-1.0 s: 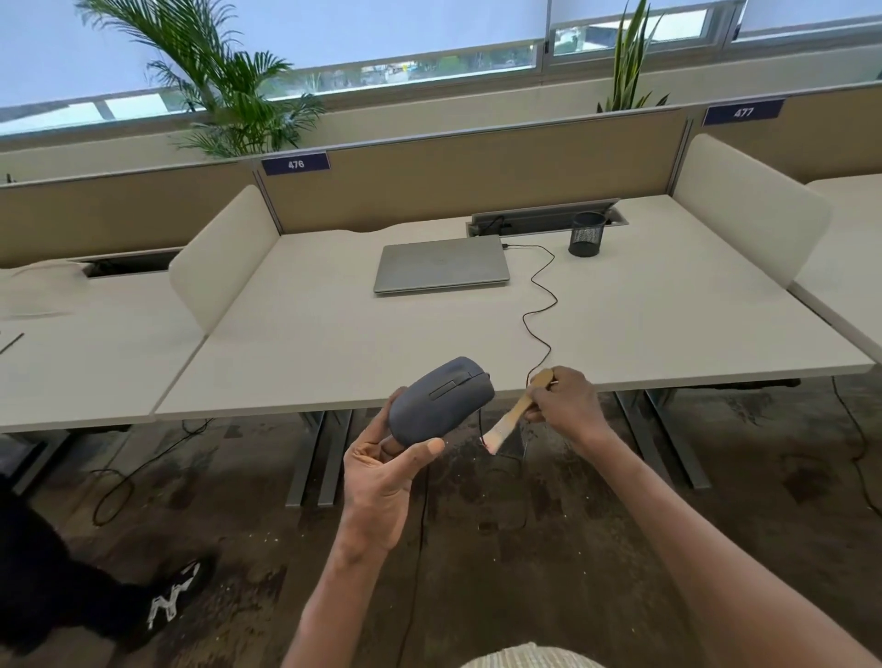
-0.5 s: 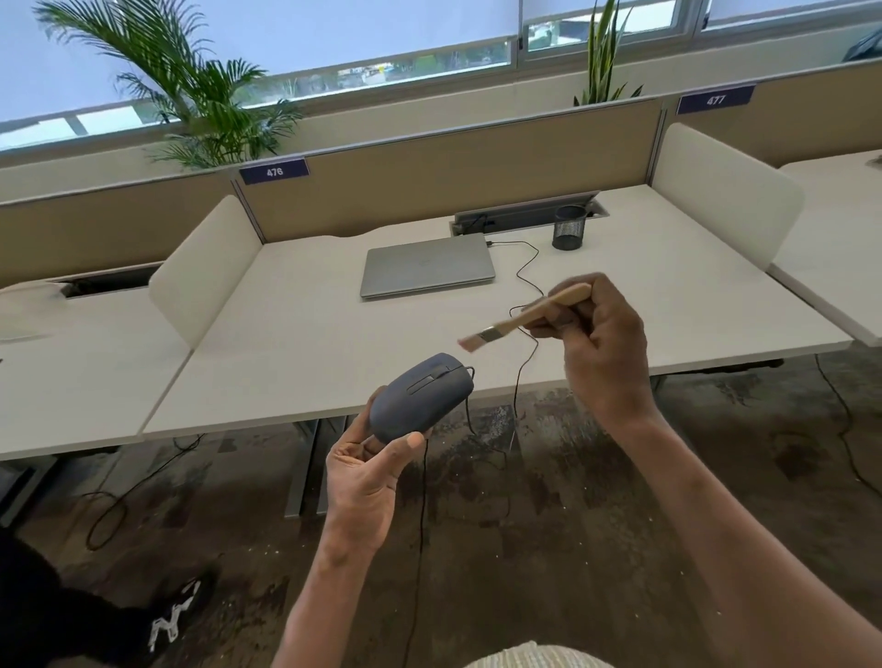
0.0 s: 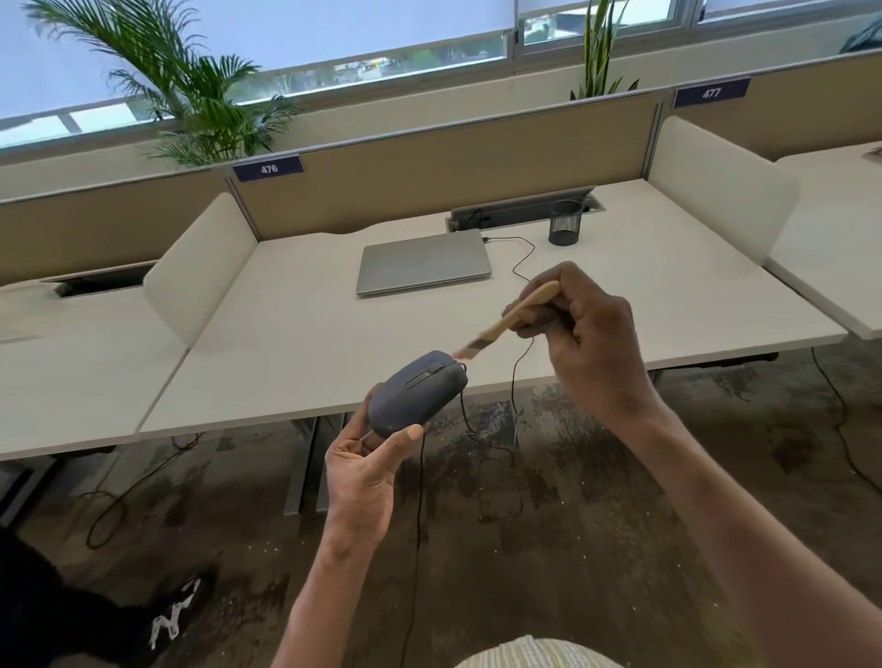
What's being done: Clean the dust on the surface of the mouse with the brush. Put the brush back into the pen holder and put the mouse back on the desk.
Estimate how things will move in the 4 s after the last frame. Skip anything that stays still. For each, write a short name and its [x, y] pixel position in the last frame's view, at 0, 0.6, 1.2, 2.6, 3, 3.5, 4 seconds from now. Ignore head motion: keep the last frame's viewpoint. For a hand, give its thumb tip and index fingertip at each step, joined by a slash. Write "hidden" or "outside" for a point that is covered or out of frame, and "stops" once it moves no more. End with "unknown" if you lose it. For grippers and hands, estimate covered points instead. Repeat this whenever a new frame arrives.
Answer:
dark blue-gray wired mouse: [416, 393] [436, 379] [465, 361] [566, 366] [523, 358] [491, 350] [529, 318]
small wooden-handled brush: [507, 321] [465, 399] [520, 359] [587, 308] [551, 258] [565, 264] [619, 257]
left hand: [423, 436]/[393, 390] [448, 415]/[417, 375] [479, 393]/[445, 354] [596, 388]/[535, 359] [550, 393]/[488, 358] [509, 381]/[462, 348] [557, 341]/[502, 321]
right hand: [531, 307]/[524, 297] [477, 404]/[450, 392] [541, 371]/[521, 349] [583, 280]/[581, 254] [556, 231]/[558, 224] [576, 241]/[581, 229] [632, 238]/[635, 227]

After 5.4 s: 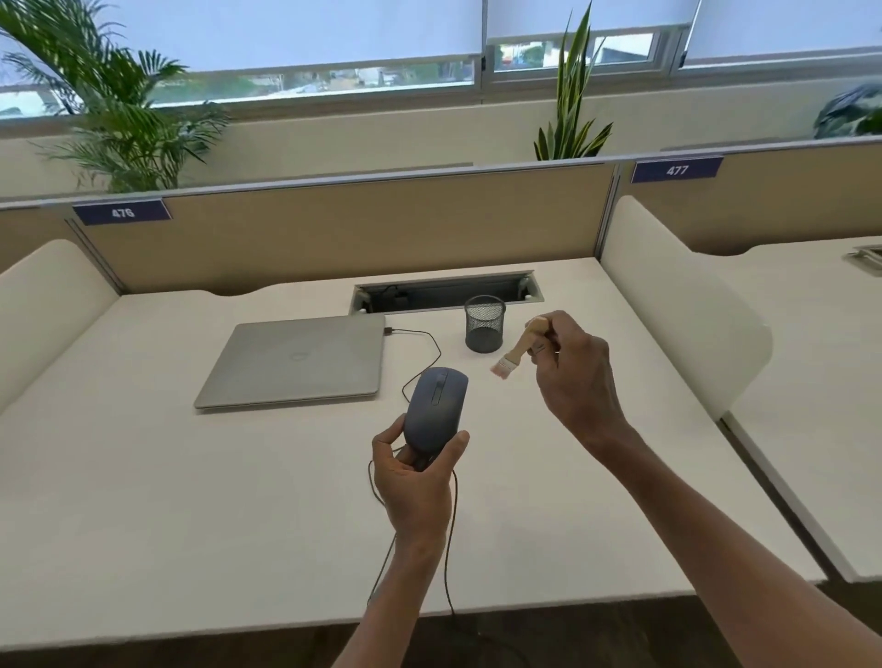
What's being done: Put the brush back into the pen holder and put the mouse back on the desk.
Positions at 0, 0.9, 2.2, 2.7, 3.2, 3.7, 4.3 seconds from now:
dark blue-gray wired mouse: [436, 410] [463, 362] [466, 361] [461, 370] [490, 404] [509, 423] [494, 422]
small wooden-handled brush: [521, 347] [492, 277] [487, 312] stops
left hand: [464, 437]/[411, 417] [489, 382]/[444, 369] [494, 381]/[449, 370] [491, 383]/[447, 377] [480, 427]/[476, 416] [498, 434]/[510, 450] [473, 412]/[493, 446]
right hand: [542, 333]/[534, 335] [508, 263]/[497, 254] [496, 290]/[497, 275] [480, 359]/[478, 354] [507, 403]/[500, 384] [516, 431]/[514, 428] [488, 446]/[503, 431]

